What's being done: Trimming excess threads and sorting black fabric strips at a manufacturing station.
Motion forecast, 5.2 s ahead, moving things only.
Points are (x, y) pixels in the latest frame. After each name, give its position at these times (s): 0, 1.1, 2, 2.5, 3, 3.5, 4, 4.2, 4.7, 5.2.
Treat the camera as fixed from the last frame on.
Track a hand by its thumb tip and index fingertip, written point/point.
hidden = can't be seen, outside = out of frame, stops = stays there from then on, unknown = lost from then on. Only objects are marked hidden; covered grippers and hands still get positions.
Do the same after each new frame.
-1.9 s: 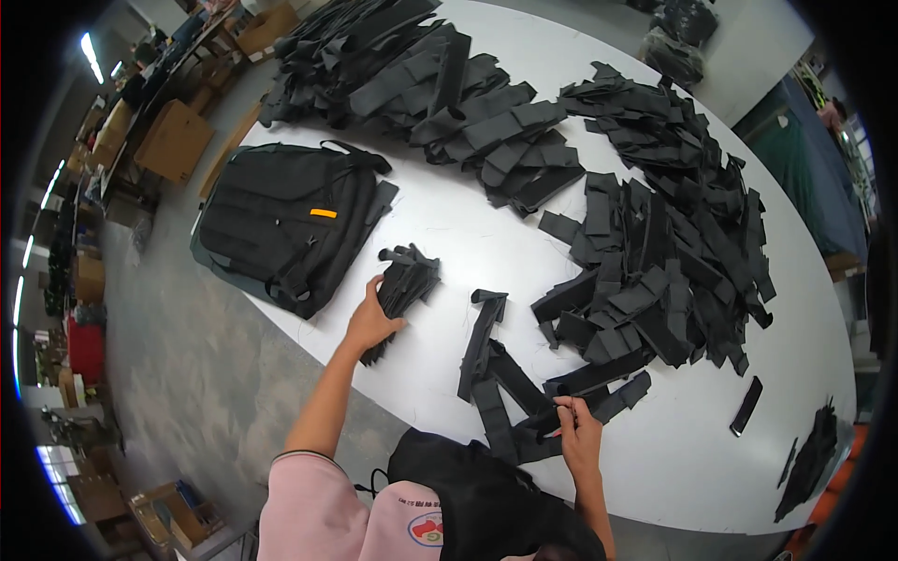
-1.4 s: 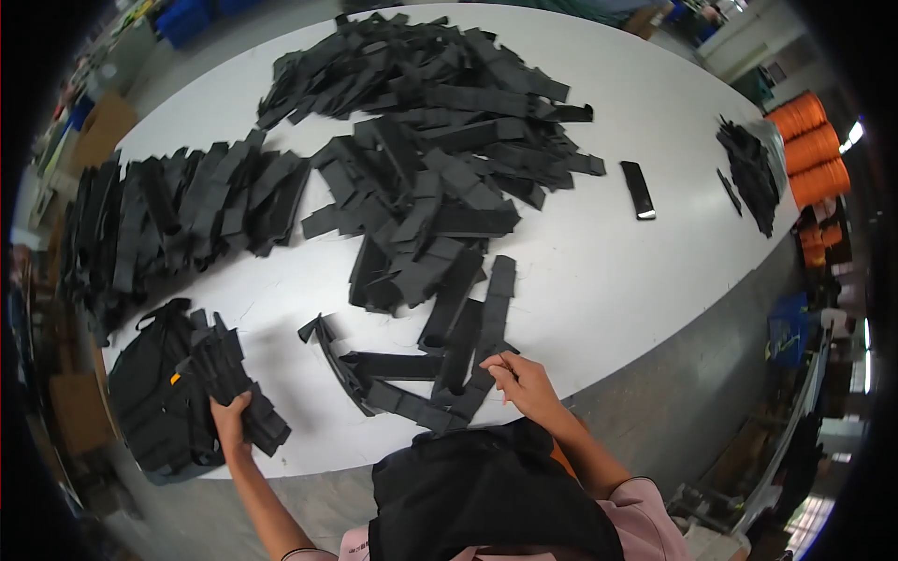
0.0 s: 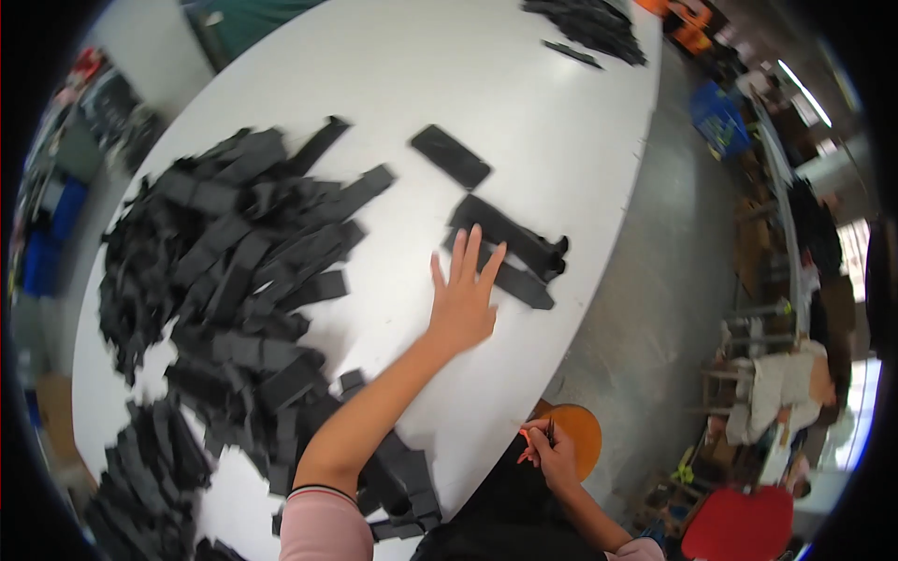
thread snips with orange loop: (550, 433) (366, 481) (284, 434) (343, 519) (379, 551) outside outside outside (372, 560) outside
black fabric strip: hidden hidden hidden hidden (340, 559) (340, 559) outside outside outside hidden
loose heap of black fabric strips: (260, 386) (260, 386) (261, 417) (258, 433) stops
left hand: (492, 307)/(502, 249) (284, 544)/(281, 531) (202, 517)/(193, 508) (323, 533)/(324, 528) outside outside outside outside outside outside
right hand: (532, 429)/(523, 428) (358, 512)/(337, 492) (241, 419)/(234, 402) (349, 535)/(334, 517) outside/(375, 558) outside outside outside outside/(368, 559) outside

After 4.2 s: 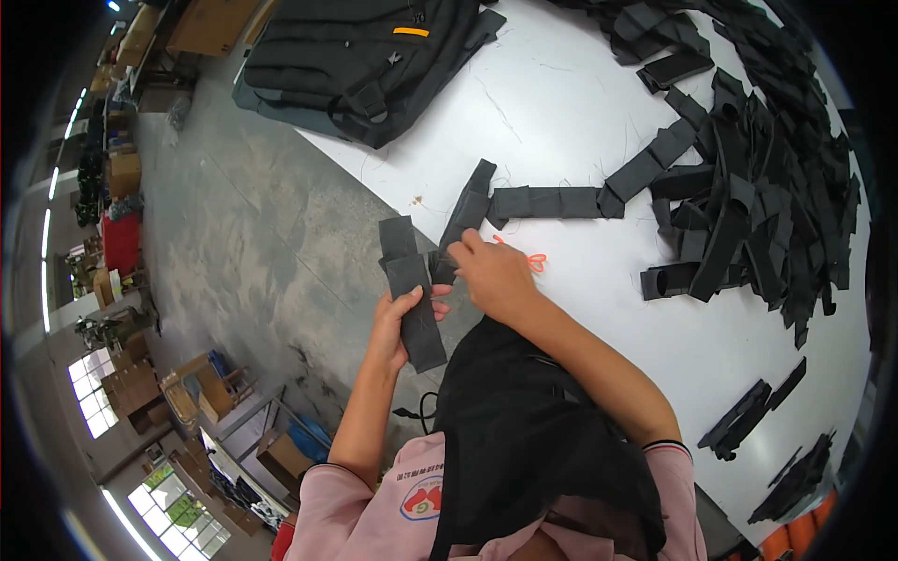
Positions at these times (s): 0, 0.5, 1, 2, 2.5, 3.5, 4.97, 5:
thread snips with orange loop: (460, 261) (522, 268) (520, 227) (578, 307) (584, 251) (579, 253) (565, 247) (569, 252)
bundle of black fabric strips: (411, 292) (415, 204) (433, 243) (512, 164) (475, 248) (474, 202) (497, 264) (493, 262)
black fabric strip: (551, 203) (551, 203) (532, 171) (560, 178) hidden hidden hidden hidden
black fabric strip: (648, 163) (648, 163) (648, 163) (648, 163) (611, 203) (594, 200) hidden hidden
left hand: (420, 288)/(427, 278) (440, 219)/(411, 190) (451, 251)/(444, 237) (532, 196)/(538, 151) (489, 266)/(490, 256) (493, 224)/(476, 183) (496, 265)/(508, 261) (491, 265)/(504, 262)
right hand: (462, 268)/(462, 256) (516, 275)/(523, 262) (518, 241)/(527, 224) (557, 313)/(571, 301) (576, 261)/(590, 245) (569, 252)/(584, 238) (566, 263)/(574, 251) (569, 267)/(577, 255)

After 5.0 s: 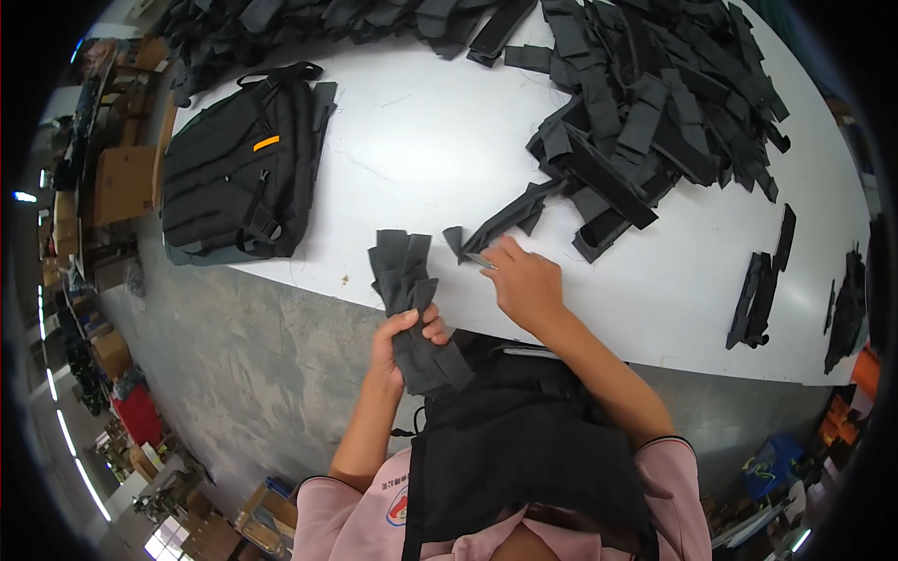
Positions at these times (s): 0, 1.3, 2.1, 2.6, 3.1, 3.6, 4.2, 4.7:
thread snips with orange loop: (480, 261) (503, 255) (498, 244) (467, 243) (578, 297) (593, 288) (598, 258) (560, 231)
bundle of black fabric strips: (414, 309) (437, 299) (404, 296) (397, 298) (521, 218) (539, 243) (491, 267) (494, 271)
left hand: (412, 313)/(426, 302) (434, 287)/(453, 287) (410, 293)/(423, 283) (406, 301)/(413, 284) (500, 229)/(531, 195) (531, 261)/(557, 221) (481, 265)/(508, 269) (482, 271)/(511, 272)
right hand: (488, 273)/(488, 260) (517, 266)/(516, 256) (504, 256)/(510, 240) (478, 255)/(477, 245) (567, 295)/(553, 302) (584, 288)/(575, 291) (590, 265)/(602, 248) (569, 243)/(567, 231)

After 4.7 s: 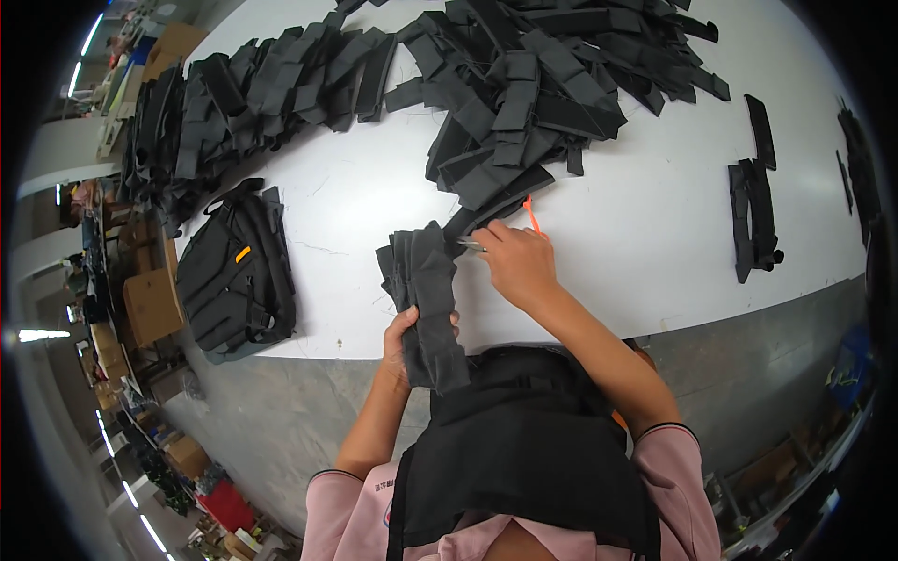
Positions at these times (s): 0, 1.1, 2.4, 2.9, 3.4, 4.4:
thread snips with orange loop: (474, 245) (456, 248) hidden (685, 310) (505, 292) (442, 262)
bundle of black fabric strips: (427, 304) (390, 322) (483, 229) (607, 190) (473, 276) (408, 327)
black fabric strip: (491, 210) (467, 218) hidden hidden hidden hidden
left hand: (409, 309)/(448, 298) (378, 334)/(413, 305) (492, 242)/(469, 201) (534, 279)/(529, 160) (475, 275)/(476, 263) (417, 330)/(425, 311)
right hand: (490, 252)/(480, 243) (470, 254)/(468, 246) (499, 224)/(496, 228) (655, 277)/(682, 289) (506, 304)/(514, 273) (462, 264)/(444, 260)

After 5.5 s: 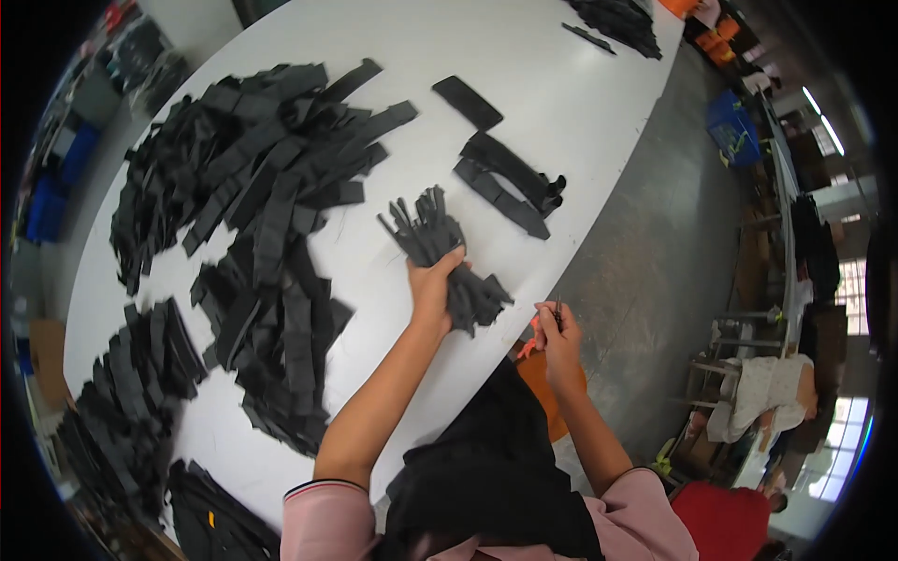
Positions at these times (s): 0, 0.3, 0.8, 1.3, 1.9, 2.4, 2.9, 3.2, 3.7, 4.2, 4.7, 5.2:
thread snips with orange loop: (557, 317) (535, 313) (351, 353) (348, 355) (369, 402) (384, 410) (343, 455) (332, 460) (336, 461) (358, 432) (355, 424) (361, 395)
bundle of black fabric strips: (446, 259) (479, 209) (488, 203) stops
bundle of black fabric strips: hidden hidden hidden (302, 423) (293, 449) (346, 460) (335, 479) (334, 481) (332, 483) (339, 487) (326, 471) (334, 476)
black fabric strip with velcro: hidden hidden hidden (340, 370) (346, 414) (355, 427) (333, 451) (327, 449) (326, 448) (333, 443) (376, 446) hidden
left hand: (460, 249)/(449, 242) (481, 212)/(465, 218) (284, 377)/(253, 360) (326, 432)/(283, 432) (286, 461)/(291, 442) (362, 471)/(353, 453) (352, 477)/(347, 470) (352, 479)/(344, 472) (349, 482)/(342, 475) (337, 486)/(334, 465) (338, 481)/(310, 476) (334, 481)/(347, 464)
right hand: (543, 311)/(535, 309) (523, 311)/(516, 311) (341, 369)/(340, 363) (358, 351)/(348, 350) (379, 396)/(372, 395) (381, 416)/(378, 410) (353, 453)/(339, 447) (346, 460)/(337, 457) (348, 461)/(337, 458) (356, 447)/(357, 439) (359, 440)/(350, 434) (360, 409)/(356, 399)

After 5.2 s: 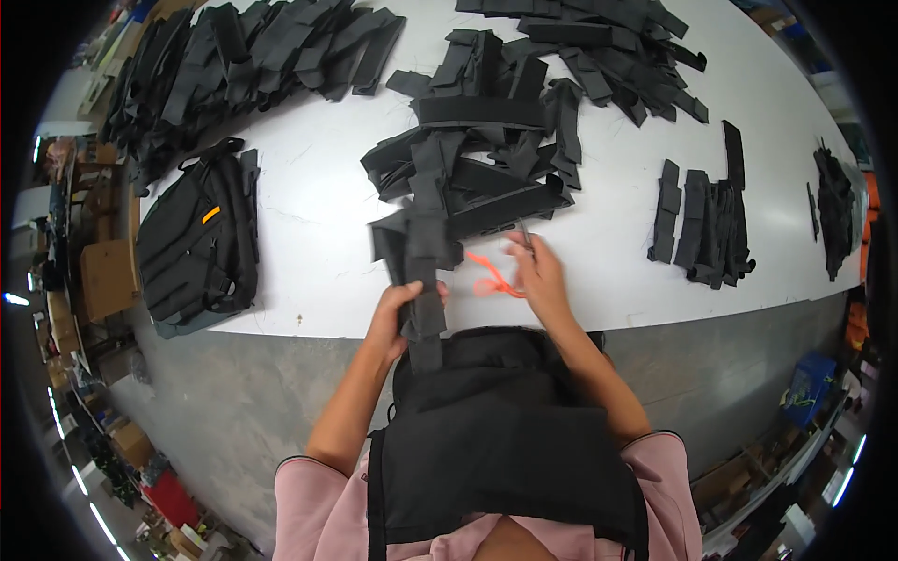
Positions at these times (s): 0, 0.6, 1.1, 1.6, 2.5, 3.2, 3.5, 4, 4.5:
thread snips with orange loop: (526, 241) (462, 255) (526, 253) (519, 252) (488, 280) (496, 287) (500, 244) (479, 258) (504, 262)
bundle of black fabric strips: (417, 280) (397, 290) (510, 208) (433, 259) (400, 266) (449, 263) (435, 263) (421, 266) (418, 256)
black fabric strip: hidden hidden hidden (585, 169) (585, 169) (585, 169) (552, 194) (535, 196) (528, 206)
left hand: (416, 284)/(438, 283) (390, 283)/(426, 289) (496, 229)/(502, 193) (447, 258)/(457, 241) (425, 269)/(426, 249) (460, 287)/(472, 256) (446, 286)/(457, 251) (436, 288)/(446, 252) (432, 287)/(444, 247)
right hand: (513, 251)/(514, 241) (468, 269)/(464, 253) (531, 226)/(525, 221) (500, 261)/(506, 251) (486, 290)/(487, 276) (490, 297)/(484, 274) (509, 259)/(504, 242) (495, 273)/(495, 259) (514, 271)/(515, 254)

